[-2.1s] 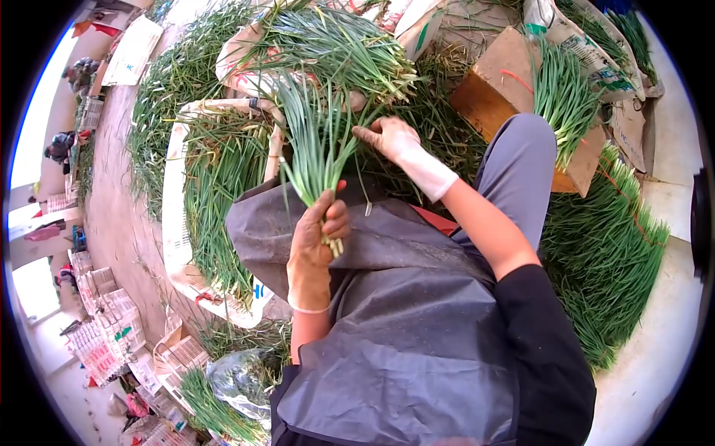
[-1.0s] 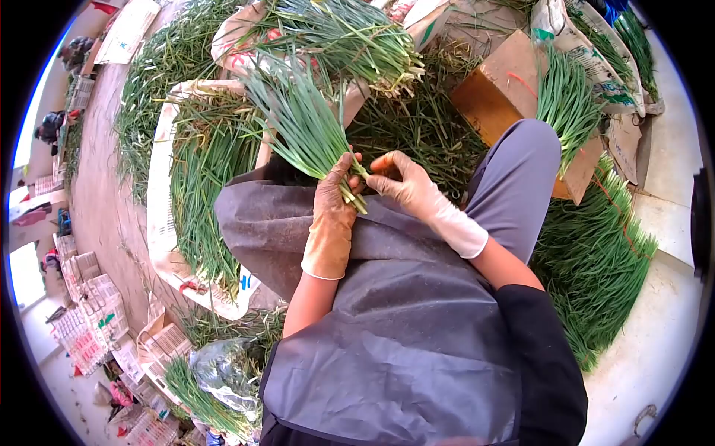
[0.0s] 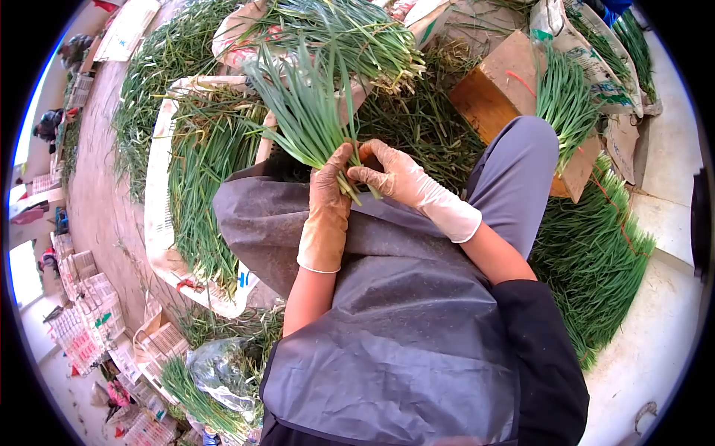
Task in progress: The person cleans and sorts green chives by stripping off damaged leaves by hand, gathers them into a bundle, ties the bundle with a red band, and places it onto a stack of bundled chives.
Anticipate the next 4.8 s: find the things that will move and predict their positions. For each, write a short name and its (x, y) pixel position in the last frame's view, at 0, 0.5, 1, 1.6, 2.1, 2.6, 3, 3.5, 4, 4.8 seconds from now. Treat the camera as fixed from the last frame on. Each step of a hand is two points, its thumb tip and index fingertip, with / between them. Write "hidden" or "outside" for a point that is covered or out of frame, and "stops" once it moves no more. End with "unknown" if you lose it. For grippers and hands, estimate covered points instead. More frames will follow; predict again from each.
handful of green chives: (313, 128) (286, 124) (252, 126) (288, 128) (276, 130) (269, 134) (252, 137) (230, 145) (259, 127) (254, 112)
left hand: (344, 145)/(343, 141) (320, 140)/(324, 130) (286, 140)/(284, 124) (340, 142)/(341, 138) (328, 134)/(322, 133) (317, 137)/(309, 138) (297, 139)/(294, 132) (284, 138)/(282, 140) (305, 141)/(304, 135) (292, 113)/(295, 115)
right hand: (358, 167)/(365, 165) (393, 136)/(381, 163) (394, 146)/(400, 138) (356, 150)/(358, 149) (360, 142)/(360, 131) (354, 147)/(358, 145) (330, 168)/(320, 132) (351, 156)/(353, 129) (382, 105)/(387, 98) (380, 20)/(375, 20)

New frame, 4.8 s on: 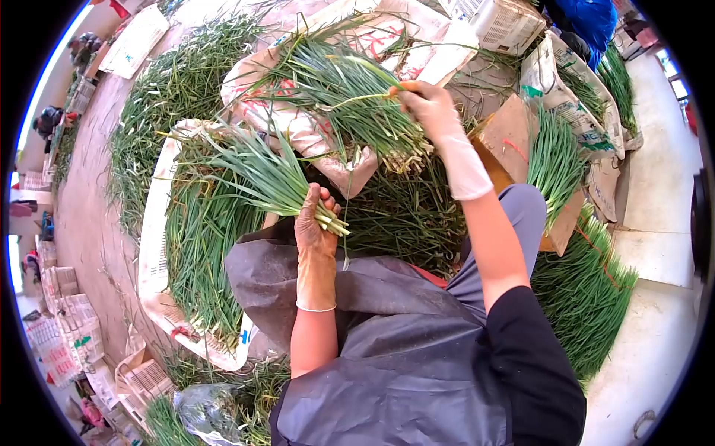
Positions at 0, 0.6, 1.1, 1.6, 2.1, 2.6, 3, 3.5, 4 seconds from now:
handful of green chives: (274, 181) (259, 184) (258, 185) (269, 187) (305, 178) (265, 182) (288, 181) (313, 183) (322, 198)
clump of untrimmed chives: (352, 72) (356, 103) (367, 102) (370, 111) hidden hidden hidden hidden hidden
chive stalk: hidden hidden hidden (396, 126) (359, 157) (299, 169) hidden hidden hidden
chive stalk: hidden hidden hidden hidden hidden (355, 164) (345, 171) (338, 173) (355, 181)
left hand: (312, 187)/(314, 188) (301, 190)/(301, 184) (300, 192)/(301, 184) (308, 192)/(309, 187) (351, 192)/(347, 187) (302, 207)/(305, 186) (323, 192)/(324, 189) (354, 201)/(349, 199) (347, 225)/(344, 215)
right hand: (403, 99)/(397, 96) (390, 152)/(394, 146) (409, 129)/(415, 123) (424, 151)/(424, 151) (385, 207)/(380, 201) (390, 216)/(403, 210) (371, 185)/(371, 204) (366, 205)/(370, 208) (365, 209)/(354, 205)

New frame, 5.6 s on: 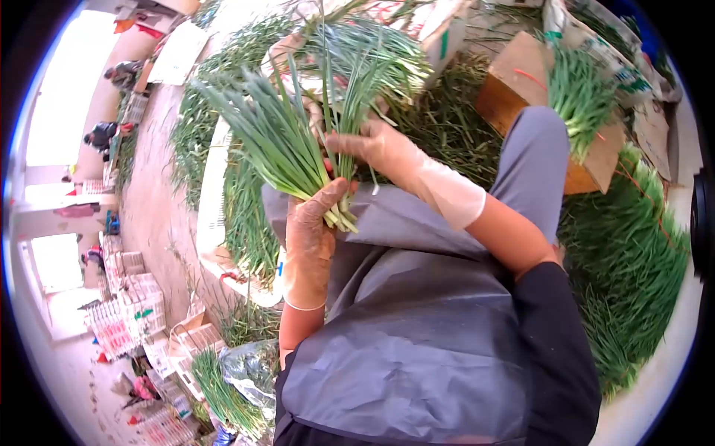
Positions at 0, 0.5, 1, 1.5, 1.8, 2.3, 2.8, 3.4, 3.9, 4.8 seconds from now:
handful of green chives: (293, 145) (384, 121) outside (536, 17) (587, 33) (581, 81) hidden hidden hidden hidden
red tying band: (530, 78) (530, 78) (530, 78) (530, 78) (530, 78) (530, 78) (530, 78) (522, 73) (509, 80) (510, 78)
left hand: (337, 183)/(322, 162) (405, 153)/(403, 140) (454, 40)/(462, 42) (510, 59)/(515, 63) (588, 46)/(587, 43) (570, 105)/(561, 95) (578, 97)/(569, 88) (559, 91)/(555, 90) (522, 80)/(520, 76) (516, 71)/(521, 70)
right hand: (330, 141)/(331, 140) (408, 122)/(405, 107) (478, 47)/(510, 14) (530, 58)/(540, 56) (586, 31)/(595, 41) (581, 110)/(594, 109) (581, 126)/(589, 125) (601, 145)/(601, 145) (580, 123)/(588, 136) (610, 110)/(609, 124)

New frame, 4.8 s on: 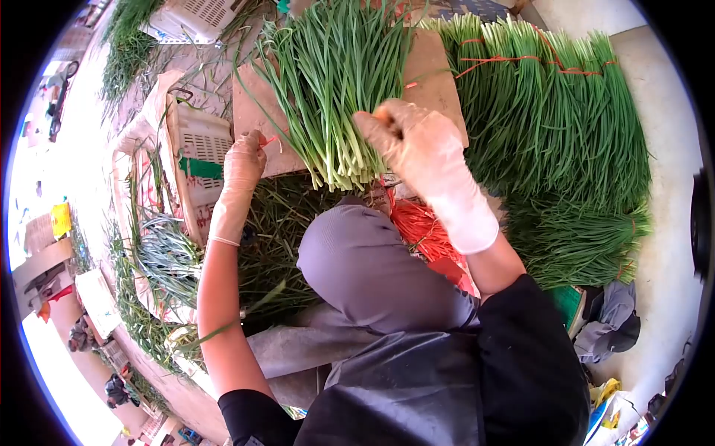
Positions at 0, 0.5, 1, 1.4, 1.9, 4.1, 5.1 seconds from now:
large bundle of green chives: (333, 89) (333, 89) (333, 89) (333, 89) (339, 81) (327, 93) (329, 75)
red tying band: (269, 140) (273, 140) (280, 140) (281, 127) (346, 111) (348, 109) (351, 109)
left hand: (257, 150)/(260, 141) (267, 144)/(262, 140) (274, 149)/(273, 148) (294, 132)/(293, 131) (347, 120)/(340, 116) (343, 110)/(335, 111) (343, 107)/(337, 109)
right hand: (359, 127)/(382, 129) (386, 93)/(394, 95) (417, 102)/(421, 97) (402, 108)/(403, 104) (355, 102)/(353, 87) (275, 17)/(280, 12) outside

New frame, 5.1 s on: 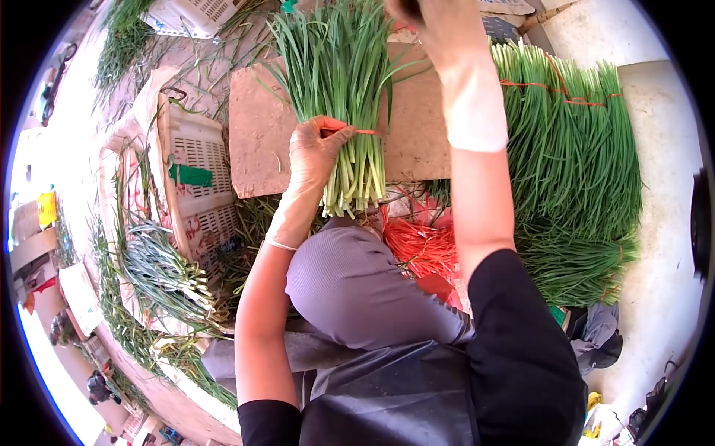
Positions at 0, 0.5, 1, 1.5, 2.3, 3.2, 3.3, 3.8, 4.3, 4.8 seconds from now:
large bundle of green chives: (341, 95) (340, 103) (326, 101) (323, 114) (322, 116) (363, 100) (360, 99) (249, 47) (228, 38) (320, 98)
red tying band: (360, 132) (355, 129) (330, 129) (315, 119) (322, 129) (367, 122) (373, 119) (313, 102) (314, 110) (296, 130)
left hand: (352, 129)/(345, 130) (350, 130)/(344, 131) (332, 143)/(327, 133) (302, 133)/(298, 127) (310, 130)/(310, 124) (370, 135)/(328, 119) (361, 118)/(344, 116) (306, 83)/(286, 50) (307, 88)/(288, 57) (288, 141)/(272, 131)
right hand: (367, 11)/(364, 12) (366, 136)/(370, 123) (340, 128)/(344, 123) (332, 132)/(338, 128) (332, 136)/(338, 126) (413, 122)/(413, 125) (406, 117)/(403, 118) (332, 55)/(343, 52) (334, 78)/(327, 65) (325, 130)/(331, 126)

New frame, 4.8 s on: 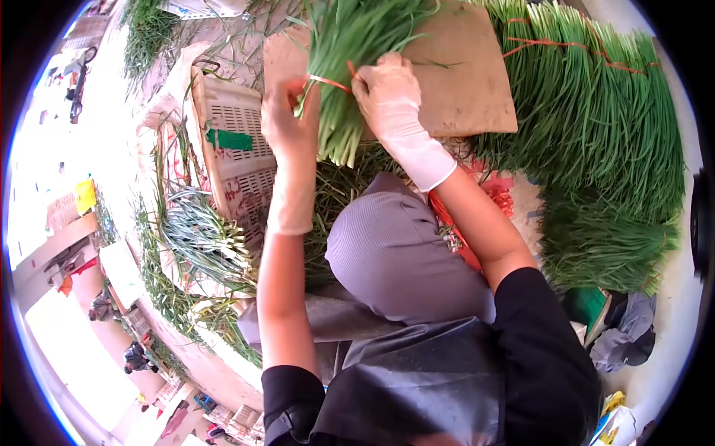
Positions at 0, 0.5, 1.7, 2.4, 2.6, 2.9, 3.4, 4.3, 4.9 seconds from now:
large bundle of green chives: (352, 50) (345, 48) (408, 49) (413, 39) (406, 45) (429, 46) (637, 136) (575, 101) (575, 101)
red tying band: (331, 83) (323, 84) (342, 86) (288, 82) (326, 97) (430, 61) (609, 55) (567, 41) (567, 41)
left hand: (322, 92)/(305, 82) (321, 120)/(313, 119) (314, 60)/(309, 55) (336, 94)/(320, 79) (342, 99)/(322, 78) (348, 102)/(328, 65) (349, 98)/(315, 13) (301, 257)/(298, 241) (252, 339)/(248, 330)
right hand: (360, 81)/(367, 77) (343, 81)/(349, 78) (304, 48)/(306, 52) (322, 75)/(324, 77) (357, 119)/(359, 120) (368, 110)/(347, 63) unknown

